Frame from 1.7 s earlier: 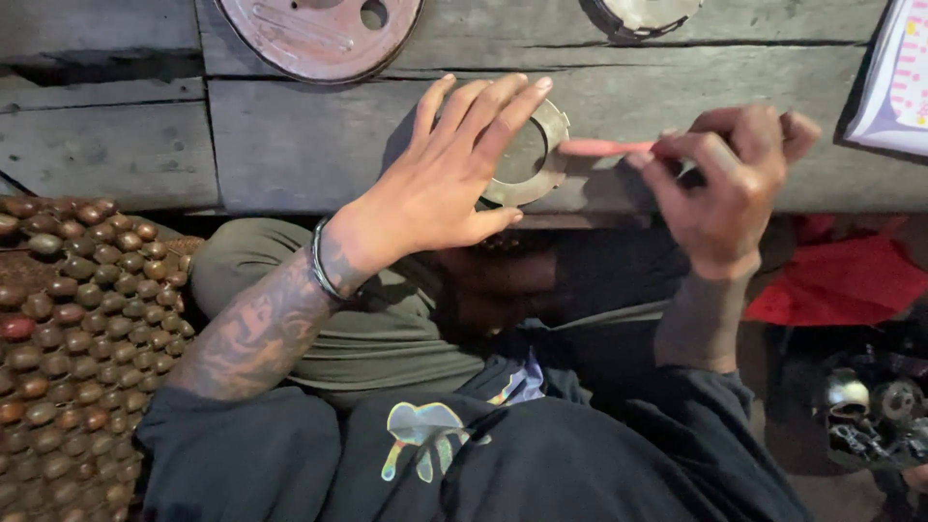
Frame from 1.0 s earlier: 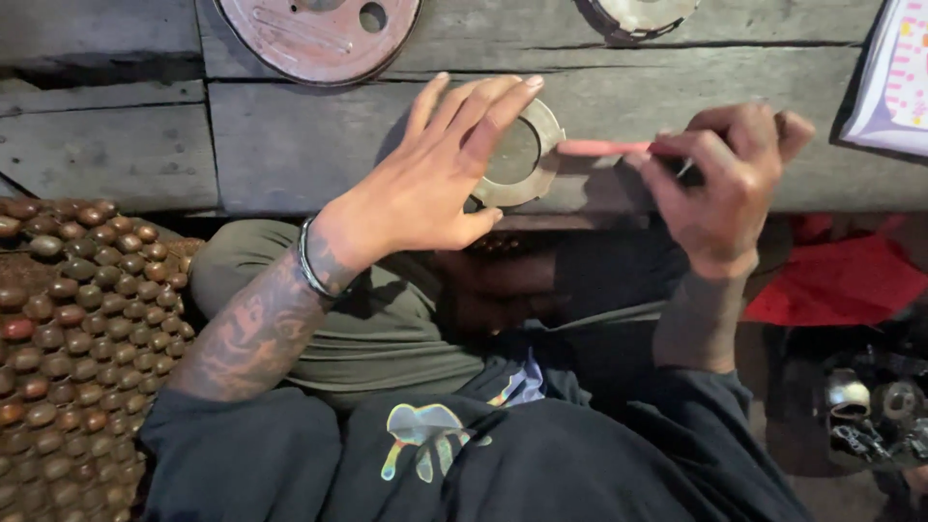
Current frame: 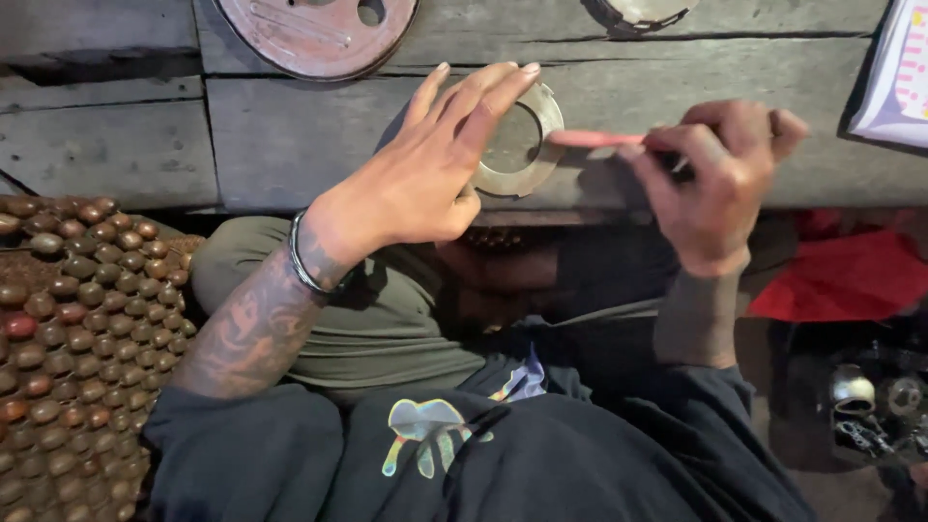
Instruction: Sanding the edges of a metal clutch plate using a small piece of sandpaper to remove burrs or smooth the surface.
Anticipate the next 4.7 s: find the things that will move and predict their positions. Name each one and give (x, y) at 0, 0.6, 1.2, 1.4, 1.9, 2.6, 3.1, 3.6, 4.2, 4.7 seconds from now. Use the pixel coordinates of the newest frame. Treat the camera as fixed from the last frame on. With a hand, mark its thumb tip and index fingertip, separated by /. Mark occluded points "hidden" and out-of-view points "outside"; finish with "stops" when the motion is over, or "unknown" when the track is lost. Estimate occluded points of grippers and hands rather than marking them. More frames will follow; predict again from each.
pink toothbrush: (628, 139) (574, 185) (628, 139) (578, 174) (643, 136) (644, 135) (579, 185) (607, 150) (579, 177) (620, 143)
left hand: (455, 186)/(528, 74) (474, 192)/(521, 70) (491, 213)/(528, 81) (496, 211)/(533, 83) (501, 205)/(525, 76) (470, 199)/(537, 93) (466, 186)/(525, 74) (455, 176)/(531, 80) (507, 201)/(526, 74) (481, 196)/(521, 68)
right hand: (613, 153)/(642, 145) (583, 184)/(601, 174) (604, 149)/(642, 145) (585, 175)/(607, 163) (625, 144)/(661, 140) (627, 148)/(659, 142) (584, 184)/(605, 173) (601, 159)/(630, 149) (590, 178)/(610, 167) (611, 156)/(636, 148)

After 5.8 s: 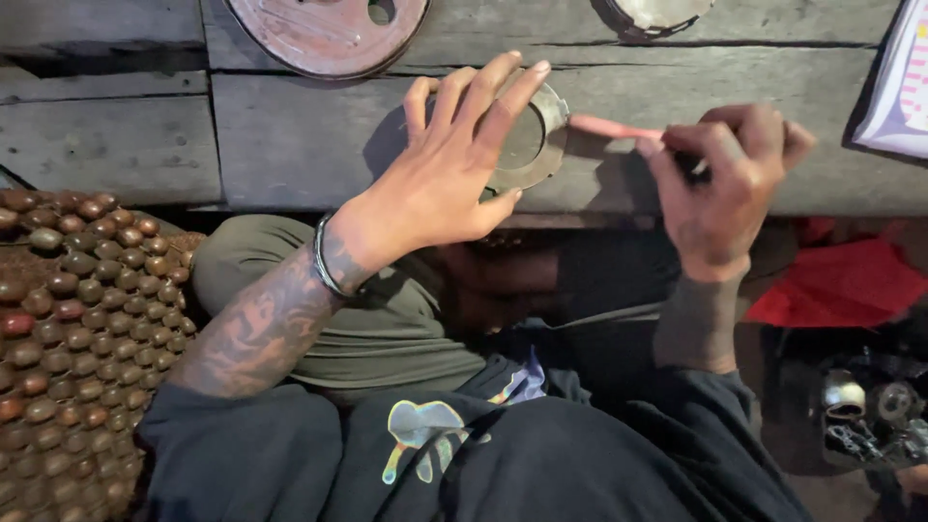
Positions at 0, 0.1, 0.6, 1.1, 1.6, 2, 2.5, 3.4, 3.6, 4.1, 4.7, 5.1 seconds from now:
pink toothbrush: (642, 133) (597, 164) (633, 146) (630, 155) (591, 191) (597, 182) (649, 136) (599, 188) (630, 169) (607, 187) stops
tabbed metal clutch plate ring: (513, 133) (513, 135) (517, 138) (524, 143) stops
left hand: (514, 191)/(536, 70) (502, 193)/(541, 72) (475, 190)/(545, 72) (470, 182)/(561, 95) (472, 170)/(543, 76) (469, 167)/(540, 103) (487, 187)/(544, 95) (499, 204)/(545, 91) (499, 206)/(545, 91) (501, 205)/(544, 89) (504, 203)/(546, 90) (494, 197)/(550, 96)
right hand: (628, 142)/(660, 141) (600, 167)/(624, 158) (627, 155)/(655, 149) (617, 167)/(644, 156) (602, 187)/(619, 173) (607, 175)/(628, 163) (630, 150)/(661, 136) (607, 189)/(628, 170) (618, 180)/(643, 165) (612, 187)/(636, 170) (591, 196)/(613, 178) (609, 187)/(628, 173)

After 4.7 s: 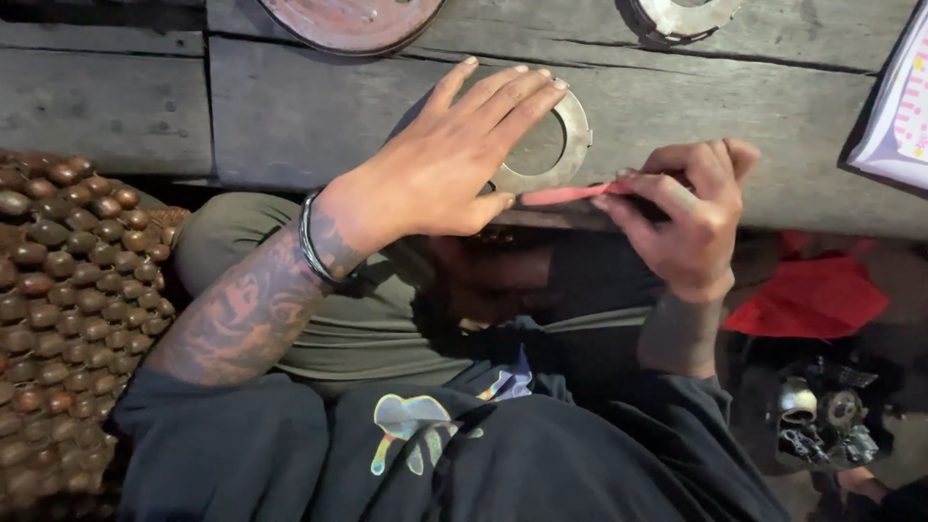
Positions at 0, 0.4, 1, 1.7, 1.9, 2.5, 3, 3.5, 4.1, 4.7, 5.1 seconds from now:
pink toothbrush: (596, 190) (602, 190) (676, 108) (668, 66) (631, 129) (623, 146) (672, 93) (639, 107) (641, 101) (635, 121) (662, 100)
tabbed metal clutch plate ring: (532, 141) (531, 144) (547, 127) (527, 139) (530, 153) (532, 133) (533, 137) (532, 135) (539, 128) (539, 135) (540, 135)
left hand: (506, 198)/(559, 85) (497, 192)/(563, 91) (509, 179)/(561, 54) (524, 105)/(531, 78) (530, 116)/(541, 80) (544, 95)/(544, 57) (544, 97)/(541, 65) (546, 91)/(542, 63) (550, 84)/(543, 55) (552, 92)/(546, 64) (551, 93)/(545, 63)
right hand: (593, 196)/(616, 179) (610, 189)/(631, 175) (659, 124)/(699, 105) (649, 91)/(687, 51) (605, 148)/(650, 99) (604, 143)/(675, 110) (630, 113)/(706, 86) (614, 121)/(681, 91) (617, 117)/(678, 88) (615, 131)/(676, 107) (640, 120)/(690, 89)

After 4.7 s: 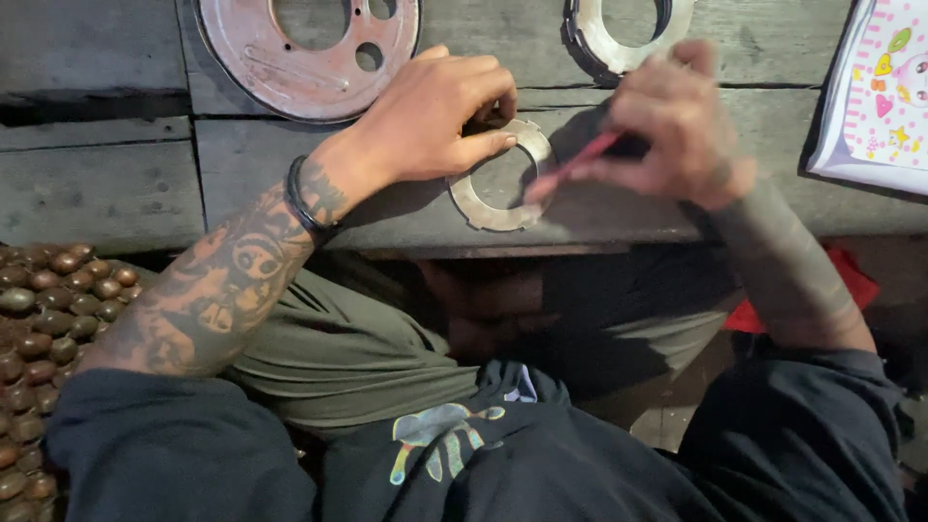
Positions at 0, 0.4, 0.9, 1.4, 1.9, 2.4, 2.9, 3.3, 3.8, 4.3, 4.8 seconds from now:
pink toothbrush: (586, 155) (604, 134) (583, 177) (600, 128) (591, 173) (601, 165) (542, 210) (543, 194) (579, 155) (504, 196) (550, 155)
tabbed metal clutch plate ring: (502, 175) (502, 176) (501, 175) (503, 180) (499, 177) (492, 194) (479, 189) (493, 185) (493, 193) stops
left hand: (507, 140)/(497, 118) (506, 141)/(496, 118) (507, 140)/(498, 120) (507, 147)/(497, 124) (500, 143)/(487, 120) (487, 162)/(472, 139) (470, 158)/(454, 133) (469, 161)/(448, 137) (472, 202)/(461, 141) (492, 243)/(459, 144) (504, 257)/(457, 140)
right hand: (571, 166)/(617, 139) (590, 154)/(626, 123) (577, 184)/(607, 147) (585, 151)/(623, 115) (579, 175)/(620, 154) (584, 178)/(614, 174) (541, 212)/(563, 198) (542, 190)/(560, 180) (559, 155)/(585, 158) (516, 185)/(525, 174) (540, 159)/(548, 147)

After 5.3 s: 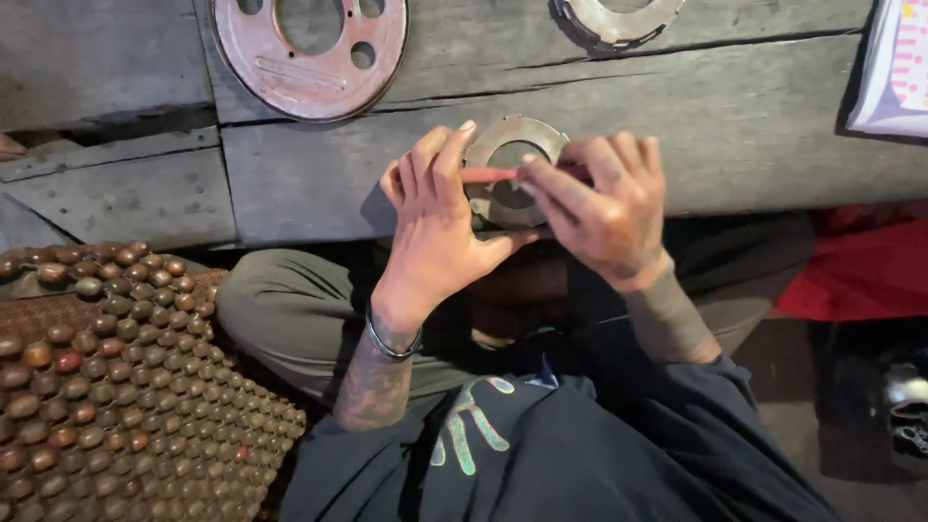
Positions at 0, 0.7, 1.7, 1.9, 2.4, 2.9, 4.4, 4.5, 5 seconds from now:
pink toothbrush: (519, 174) (521, 170) (563, 129) (523, 180) (575, 127) (510, 197) (573, 124) (536, 165) (547, 145)
left hand: (533, 236)/(465, 125) (532, 230)/(464, 127) (537, 233)/(468, 130) (536, 235)/(470, 132) (538, 234)/(473, 131) (459, 247)/(407, 143) (474, 243)/(426, 147) stops
right hand: (533, 165)/(538, 147) (538, 160)/(534, 147) (572, 142)/(573, 126) (546, 174)/(540, 159) (576, 138)/(578, 123) (528, 183)/(525, 171) (575, 136)/(576, 123) (546, 168)/(546, 156) (562, 153)/(558, 138)

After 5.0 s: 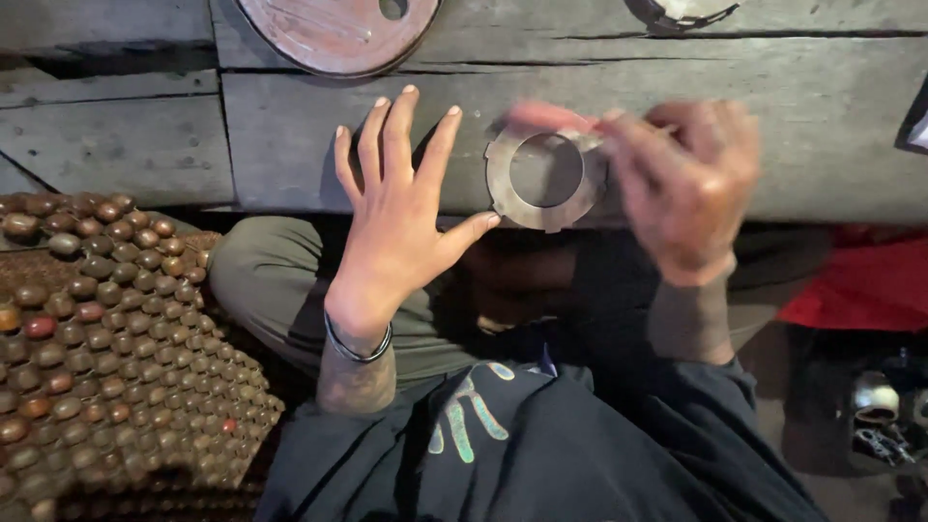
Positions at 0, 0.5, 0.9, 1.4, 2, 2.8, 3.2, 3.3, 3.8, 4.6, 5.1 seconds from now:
pink toothbrush: (590, 126) (549, 172) (542, 171) (607, 117) (604, 113) (547, 170) (580, 136) (609, 113) (543, 173) (606, 111) (551, 168)
right hand: (605, 137)/(605, 120) (567, 171)/(565, 156) (563, 158)/(566, 149) (606, 128)/(609, 112) (600, 134)/(605, 118) (573, 162)/(573, 147) (594, 140)/(596, 124) (606, 130)/(611, 112) (564, 165)/(567, 149) (608, 127)/(615, 112) (571, 166)/(570, 148)

